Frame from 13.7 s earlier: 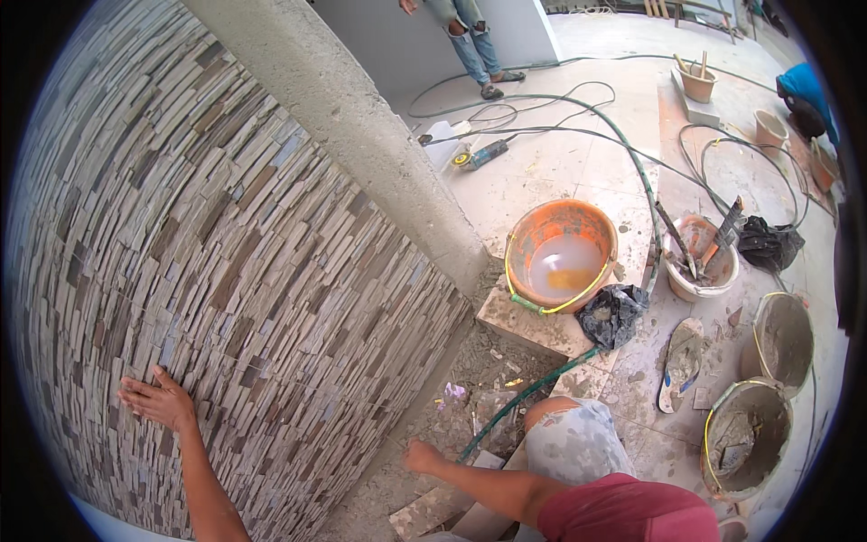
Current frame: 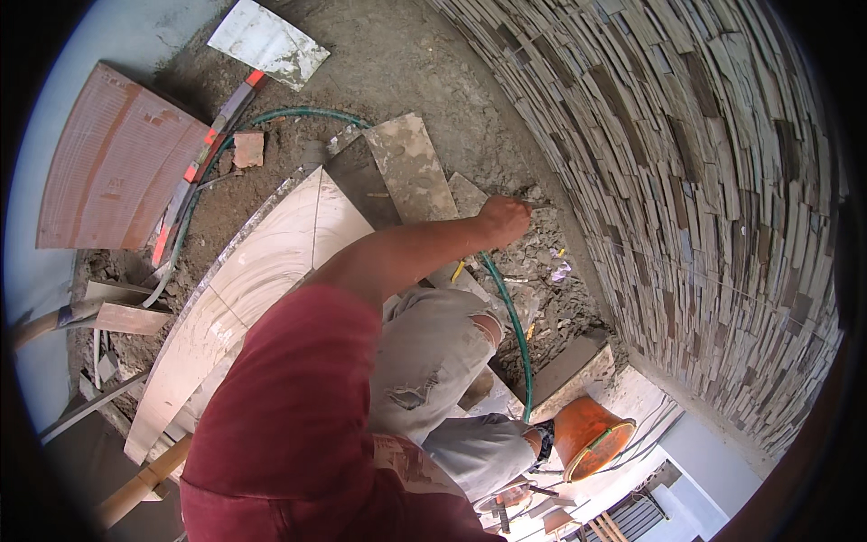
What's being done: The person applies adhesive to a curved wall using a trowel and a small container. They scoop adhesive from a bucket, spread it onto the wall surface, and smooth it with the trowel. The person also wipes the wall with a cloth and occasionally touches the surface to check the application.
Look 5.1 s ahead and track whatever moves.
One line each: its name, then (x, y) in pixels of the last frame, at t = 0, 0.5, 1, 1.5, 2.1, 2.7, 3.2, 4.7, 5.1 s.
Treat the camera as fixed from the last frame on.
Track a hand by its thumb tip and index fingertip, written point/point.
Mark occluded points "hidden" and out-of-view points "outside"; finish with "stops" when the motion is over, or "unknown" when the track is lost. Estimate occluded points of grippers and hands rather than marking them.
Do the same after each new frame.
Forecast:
small printed plastic cup: hidden hidden hidden hidden hidden (592, 422) (618, 446) (552, 315) (627, 177)
left hand: (516, 222)/(513, 218) (291, 197)/(290, 194) (229, 183)/(223, 186) (221, 108)/(214, 89) (169, 94)/(168, 65) (324, 49)/(331, 56) (557, 223)/(546, 233) (544, 227)/(539, 236) (489, 54)/(490, 64)

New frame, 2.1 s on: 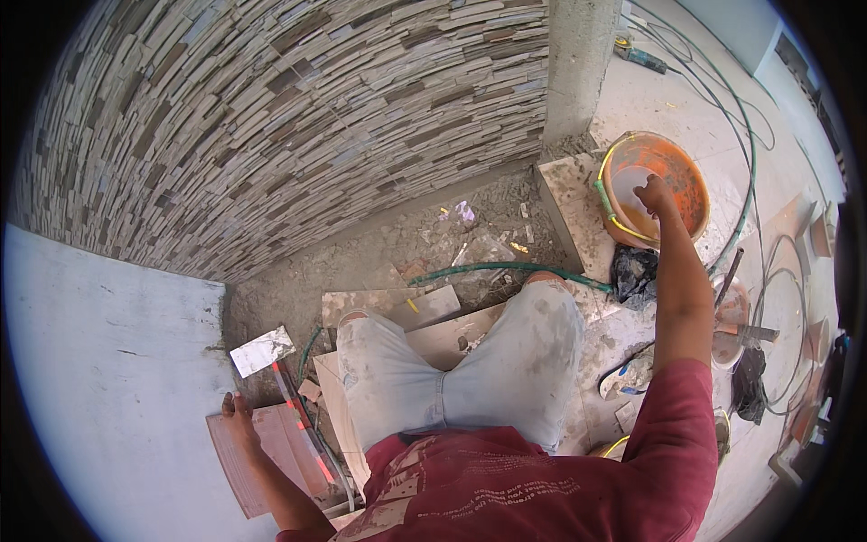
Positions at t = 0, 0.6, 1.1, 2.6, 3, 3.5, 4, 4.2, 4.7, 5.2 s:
small printed plastic cup: hidden (656, 185) (610, 175) (431, 253) (314, 207) (434, 215) (363, 205) (446, 171) (679, 178) hidden
left hand: (236, 395)/(231, 393) (245, 336)/(257, 333) (371, 237)/(390, 240) (408, 230)/(411, 237) (299, 245)/(312, 241) (298, 252)/(314, 243) (359, 228)/(377, 212) (395, 214)/(416, 200) (426, 209)/(446, 200) (496, 186)/(516, 177)
right hand: (637, 188)/(645, 193) (654, 190)/(657, 197) (620, 183)/(626, 179) (441, 264)/(440, 252) (329, 211)/(326, 201) (442, 222)/(442, 215) (373, 212)/(375, 199) (452, 181)/(457, 169) (678, 188)/(688, 188) (645, 225)/(651, 217)

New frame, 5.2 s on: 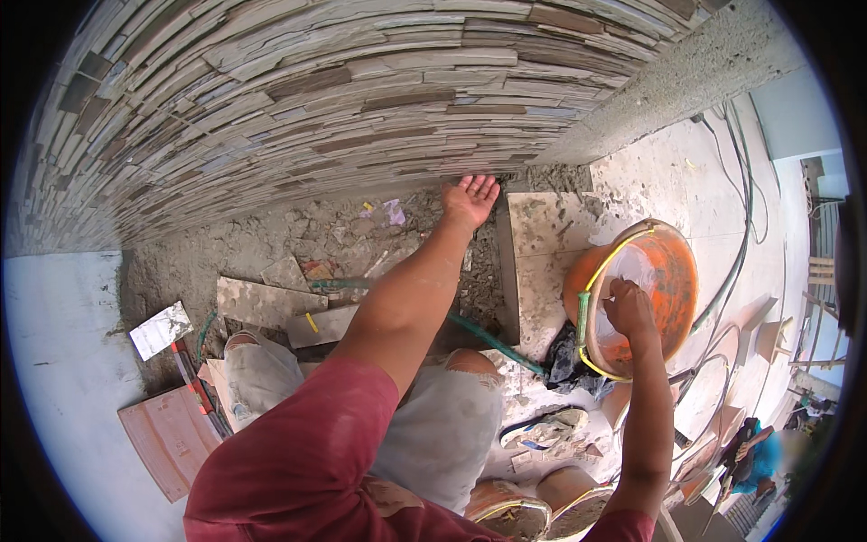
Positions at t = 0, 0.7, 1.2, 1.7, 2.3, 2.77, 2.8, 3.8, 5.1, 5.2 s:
small printed plastic cup: hidden hidden (630, 293) (597, 164) (626, 295) (648, 300) (653, 302) (227, 290) (324, 308) (327, 313)
left hand: (443, 184)/(471, 176) (490, 180)/(495, 174) (482, 181)/(492, 174) (485, 173)/(491, 172) (495, 181)/(502, 177) (363, 188)/(367, 187) (351, 189)/(354, 189) (196, 243)/(211, 237) (148, 241)/(146, 239) (148, 240)/(146, 238)
right hand: (607, 303)/(617, 296) (613, 308)/(620, 303) (633, 318)/(638, 311) (616, 203)/(628, 187) (630, 315)/(637, 306) (651, 322)/(656, 318) (655, 323)/(660, 319) (227, 294)/(230, 278) (329, 326)/(330, 316) (331, 330)/(333, 319)

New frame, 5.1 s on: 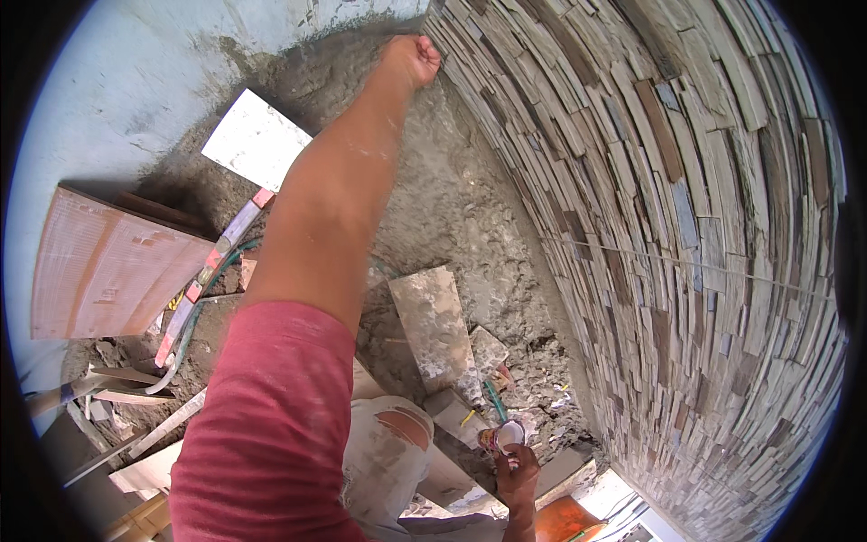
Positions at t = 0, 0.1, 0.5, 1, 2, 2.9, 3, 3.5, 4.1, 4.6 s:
small printed plastic cup: (505, 438) (502, 441) (495, 446) (496, 448) (604, 322) (588, 510) (594, 532) (580, 525) (567, 517) (583, 514)
left hand: (414, 41)/(420, 39) (419, 44)/(422, 40) (434, 63)/(432, 61) (418, 41)/(419, 43) (482, 118)/(500, 151) (505, 378)/(503, 376) (493, 373)/(499, 371) (451, 305)/(446, 298) (501, 340)/(507, 327) (543, 363)/(540, 356)
right hand: (500, 456)/(506, 450) (498, 459)/(505, 453) (492, 464)/(500, 458) (491, 466)/(499, 460) (596, 353)/(609, 346) (572, 517)/(581, 515) (580, 536)/(584, 536) (556, 521)/(554, 518) (554, 520)/(552, 519) (562, 520)/(568, 517)

